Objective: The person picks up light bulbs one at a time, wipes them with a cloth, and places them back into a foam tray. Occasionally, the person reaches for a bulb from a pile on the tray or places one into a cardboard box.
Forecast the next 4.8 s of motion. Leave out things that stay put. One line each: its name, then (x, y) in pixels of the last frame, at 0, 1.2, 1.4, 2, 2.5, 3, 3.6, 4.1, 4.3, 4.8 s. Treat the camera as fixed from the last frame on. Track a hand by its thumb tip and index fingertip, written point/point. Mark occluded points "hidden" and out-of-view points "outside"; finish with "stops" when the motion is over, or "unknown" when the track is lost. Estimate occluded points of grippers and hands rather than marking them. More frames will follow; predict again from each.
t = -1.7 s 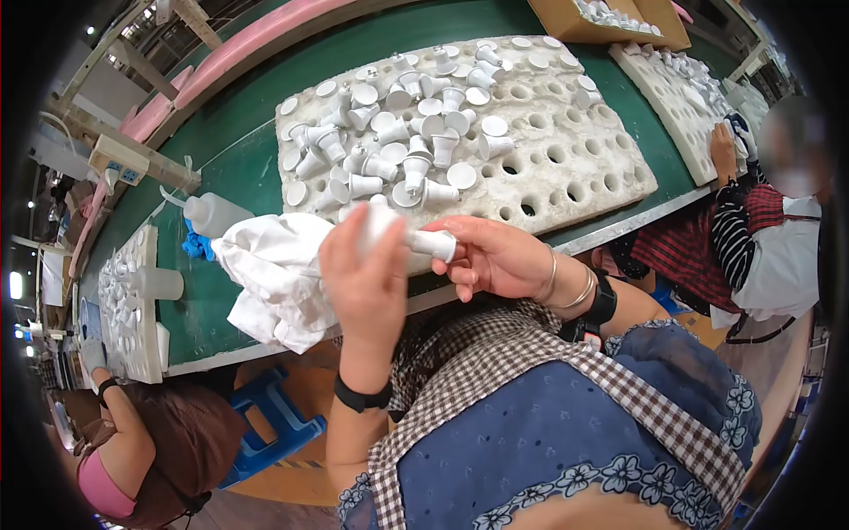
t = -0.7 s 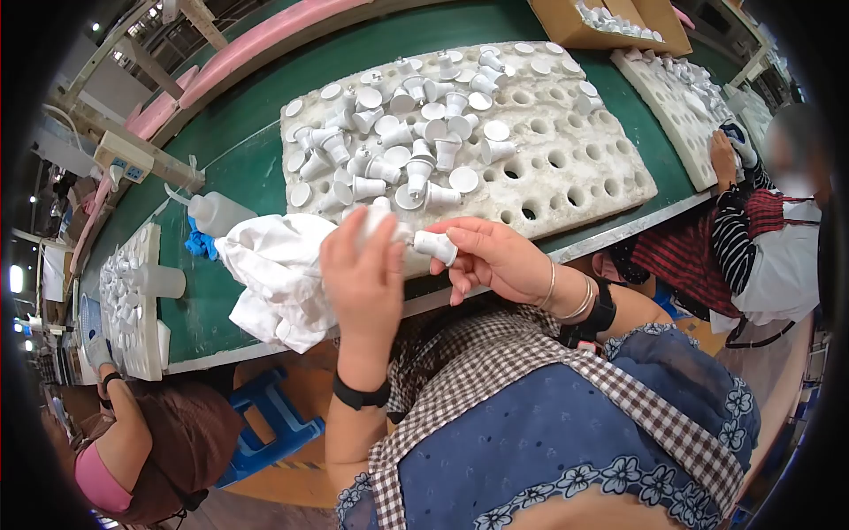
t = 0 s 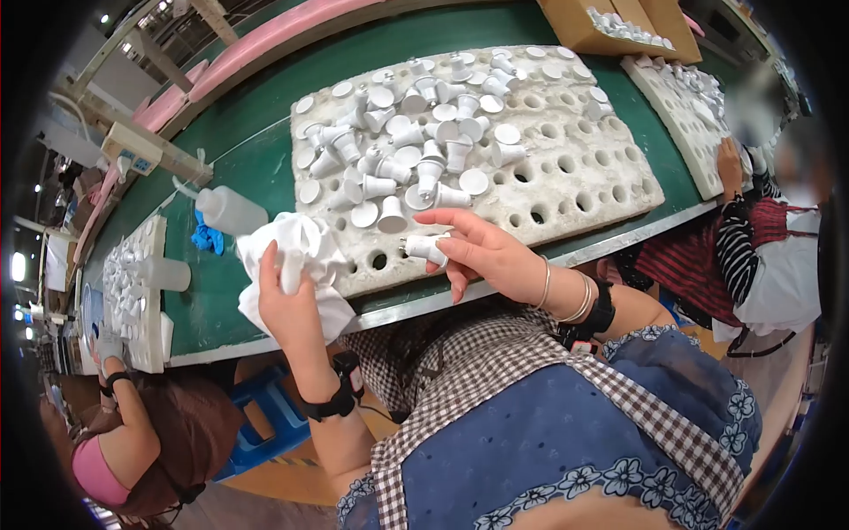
white cleaning sponge: (291, 269) (228, 302) (229, 303) (362, 255) (370, 252) (421, 232) (416, 227) (382, 218) (406, 232) (430, 237)
white cloth: (300, 265) (281, 280) (290, 286) stops
white light bulb: (508, 155) (508, 155) (508, 155) hidden hidden (428, 254) (440, 249) (438, 249) (440, 250) (463, 247)
left hand: (311, 275)/(278, 248) (238, 286)/(214, 280) (239, 287)/(204, 280) (378, 255)/(359, 227) (396, 251)/(365, 225) (441, 258)/(412, 222) (441, 252)/(435, 224) (400, 236)/(393, 216) (425, 250)/(421, 224) (453, 256)/(453, 233)
right hand: (443, 242)/(419, 224) outside (544, 74)/(534, 76) (514, 148)/(505, 136) (514, 165)/(511, 151) (441, 269)/(438, 242) (437, 261)/(435, 242) (438, 262)/(420, 239) stops

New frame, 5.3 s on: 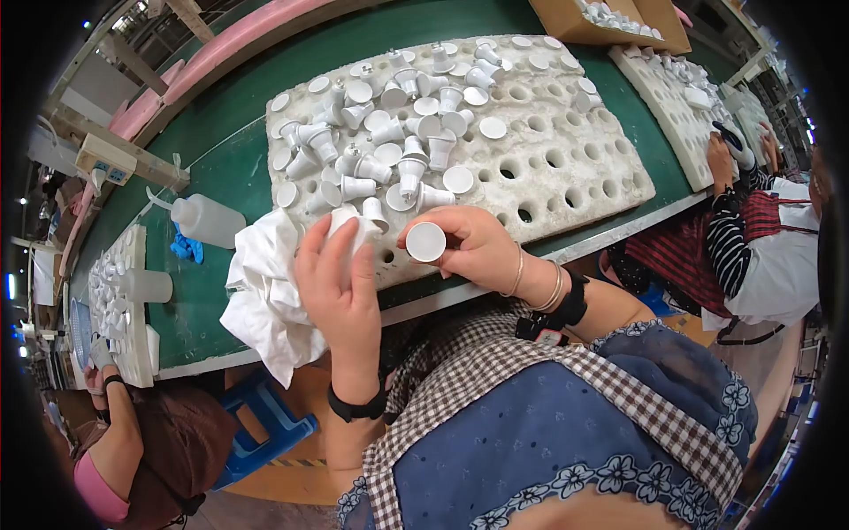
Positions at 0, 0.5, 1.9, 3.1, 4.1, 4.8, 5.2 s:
white cleaning sponge: (350, 233) (336, 229) (394, 250) (399, 244) (388, 228) (440, 246) (411, 252)
white light bulb: (426, 241) (423, 242) (452, 205) (455, 229) (442, 237) (469, 245) (456, 251)
left hand: (367, 247)/(354, 226) (357, 247)/(345, 226) (415, 269)/(388, 234) (421, 260)/(384, 220) (413, 256)/(414, 223) (451, 265)/(461, 239) (438, 257)/(417, 223)
right hand: (422, 255)/(402, 240) (422, 257)/(405, 240) (457, 205)/(440, 190) (429, 244)/(422, 229) (447, 257)/(433, 219) (468, 218)/(425, 228) (461, 225)/(430, 264)

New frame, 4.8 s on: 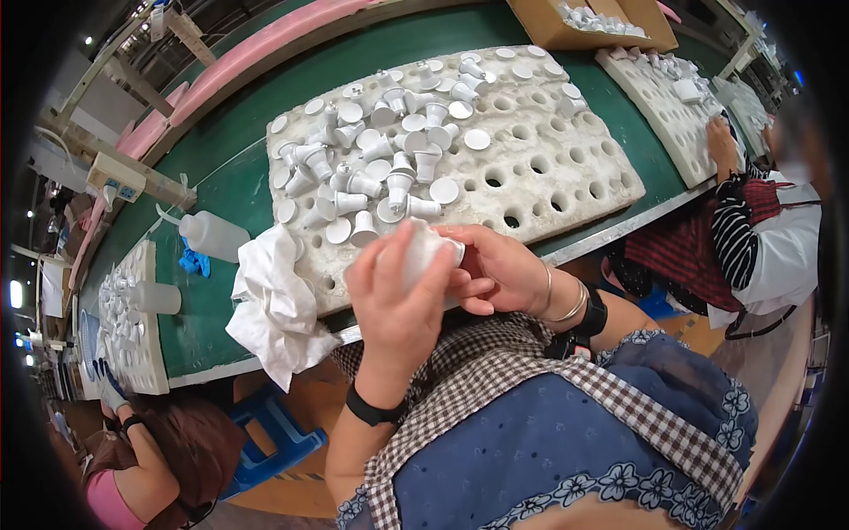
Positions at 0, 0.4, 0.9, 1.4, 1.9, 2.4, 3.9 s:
white cleaning sponge: (422, 253) (397, 261) (394, 239) (371, 242) (252, 280) (305, 326) (267, 294)
white cloth: (276, 305) (276, 305) (276, 305) (276, 305) (276, 305) (266, 337) (286, 303)
white light bulb: (451, 252) (439, 258) (436, 248) (435, 254) (436, 246) hidden (455, 164)
left hand: (434, 271)/(441, 246) (423, 264)/(402, 233) (404, 259)/(385, 226) (390, 259)/(395, 235) (291, 282)/(271, 262) (322, 317)/(286, 289) (273, 281)/(258, 275)
right hand: (449, 226)/(409, 238) (443, 233)/(415, 271) (440, 267)/(422, 233) (449, 239)/(425, 254) (448, 228)/(421, 243) (383, 264)/(362, 278) (462, 157)/(441, 158)

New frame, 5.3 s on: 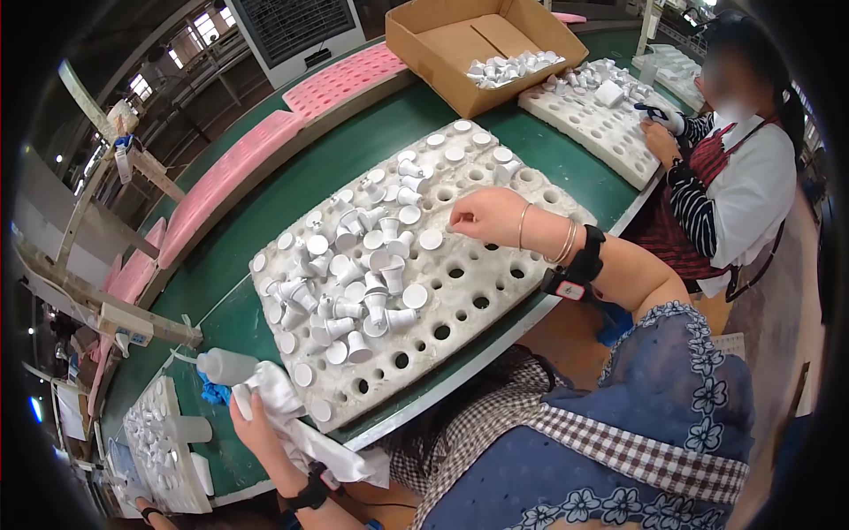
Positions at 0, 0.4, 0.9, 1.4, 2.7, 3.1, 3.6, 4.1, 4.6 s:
white cleaning sponge: (243, 401) (242, 437) (258, 425) (312, 402) (352, 367) (353, 359) (370, 359) (383, 363) (373, 362)
white light bulb: (430, 240) (430, 240) (434, 300) (401, 351) (399, 354) (397, 363) (399, 363) (414, 358) (404, 351)
left hand: (251, 394)/(235, 387) (251, 433)/(226, 427) (257, 436)/(246, 417) (323, 403)/(303, 388) (373, 377)/(356, 357) (373, 369)/(363, 352) (378, 369)/(366, 352) (397, 375)/(387, 357) (397, 374)/(384, 356)
right hand: (455, 229)/(457, 224) (438, 257)/(430, 229) (437, 318)/(418, 298) (407, 372)/(386, 349) (409, 368)/(391, 356) (406, 372)/(395, 359) (406, 368)/(387, 356) (404, 362)/(386, 344) (407, 370)/(382, 337)

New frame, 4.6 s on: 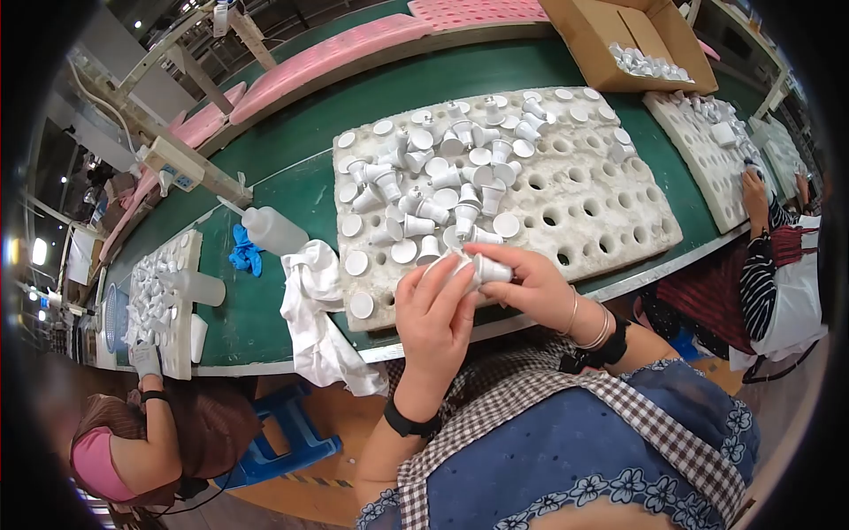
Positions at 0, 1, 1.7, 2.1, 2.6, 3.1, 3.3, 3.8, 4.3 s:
white cleaning sponge: (452, 270) (454, 276) (448, 294) (453, 270) (417, 260) (457, 292) (439, 283) (440, 261) (325, 277)
white light bulb: (491, 270) (499, 282) (483, 283) (487, 273) (491, 283) (492, 291) (480, 287) (486, 284) (489, 282)
left hand: (470, 293)/(469, 267) (480, 300)/(483, 273) (460, 298)/(442, 277) (461, 282)/(461, 265) (440, 277)/(435, 256) (476, 295)/(465, 268) (464, 285)/(455, 264) (460, 282)/(459, 261) (351, 284)/(334, 263)
right hand: (483, 292)/(468, 249) (493, 295)/(475, 270) (483, 301)/(466, 243) (488, 294)/(477, 230) (504, 263)/(467, 265) (495, 270)/(458, 279) (487, 300)/(474, 251) (501, 266)/(469, 267) (500, 264)/(464, 277)

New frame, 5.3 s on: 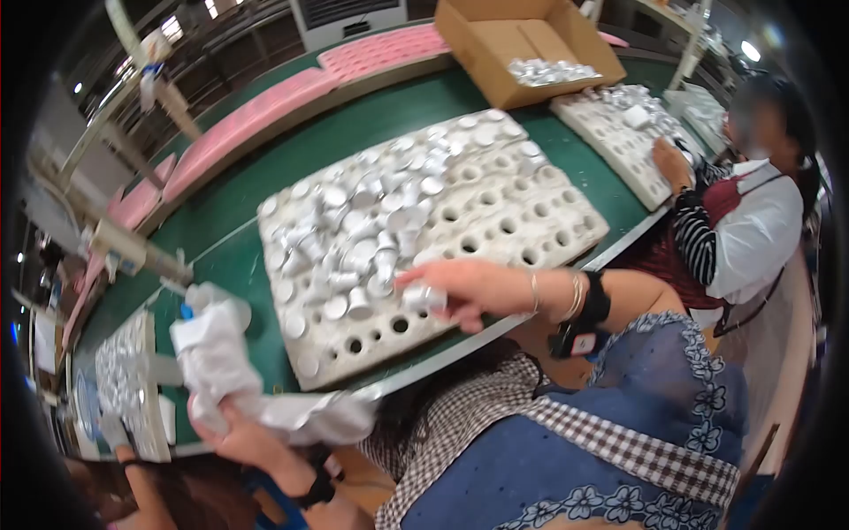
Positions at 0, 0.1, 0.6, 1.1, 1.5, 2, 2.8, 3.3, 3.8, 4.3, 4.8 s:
white cleaning sponge: (210, 413) (207, 401) (241, 402) (314, 395) (321, 390) (367, 353) (341, 347) (381, 326) (349, 319) (363, 342) (339, 319)
white cloth: (239, 384) (237, 382) (255, 380) stops
white light bulb: (423, 297) (469, 197) hidden hidden hidden hidden hidden hidden hidden hidden hidden
white light bulb: (432, 170) (432, 170) (432, 170) (435, 172) (437, 173) (391, 326) (396, 343) (407, 325) (408, 326) (398, 336) (405, 328)
left hand: (221, 394)/(198, 390) (217, 390)/(195, 382) (247, 390)/(218, 382) (327, 386)/(297, 373) (338, 383)/(304, 367) (382, 367)/(354, 333) (364, 341)/(344, 328) (407, 339)/(393, 318) (368, 330)/(356, 311) (381, 335)/(376, 320) (356, 331)/(344, 315)
right hand: (426, 276)/(401, 283) (475, 187)/(455, 190) (487, 121)/(479, 124) (448, 174)/(426, 167) (450, 177)/(430, 161) (397, 334)/(381, 318) (405, 360)/(391, 329) (408, 307)/(387, 309) (414, 313)/(392, 309) (404, 347)/(384, 309) (412, 307)/(391, 316)

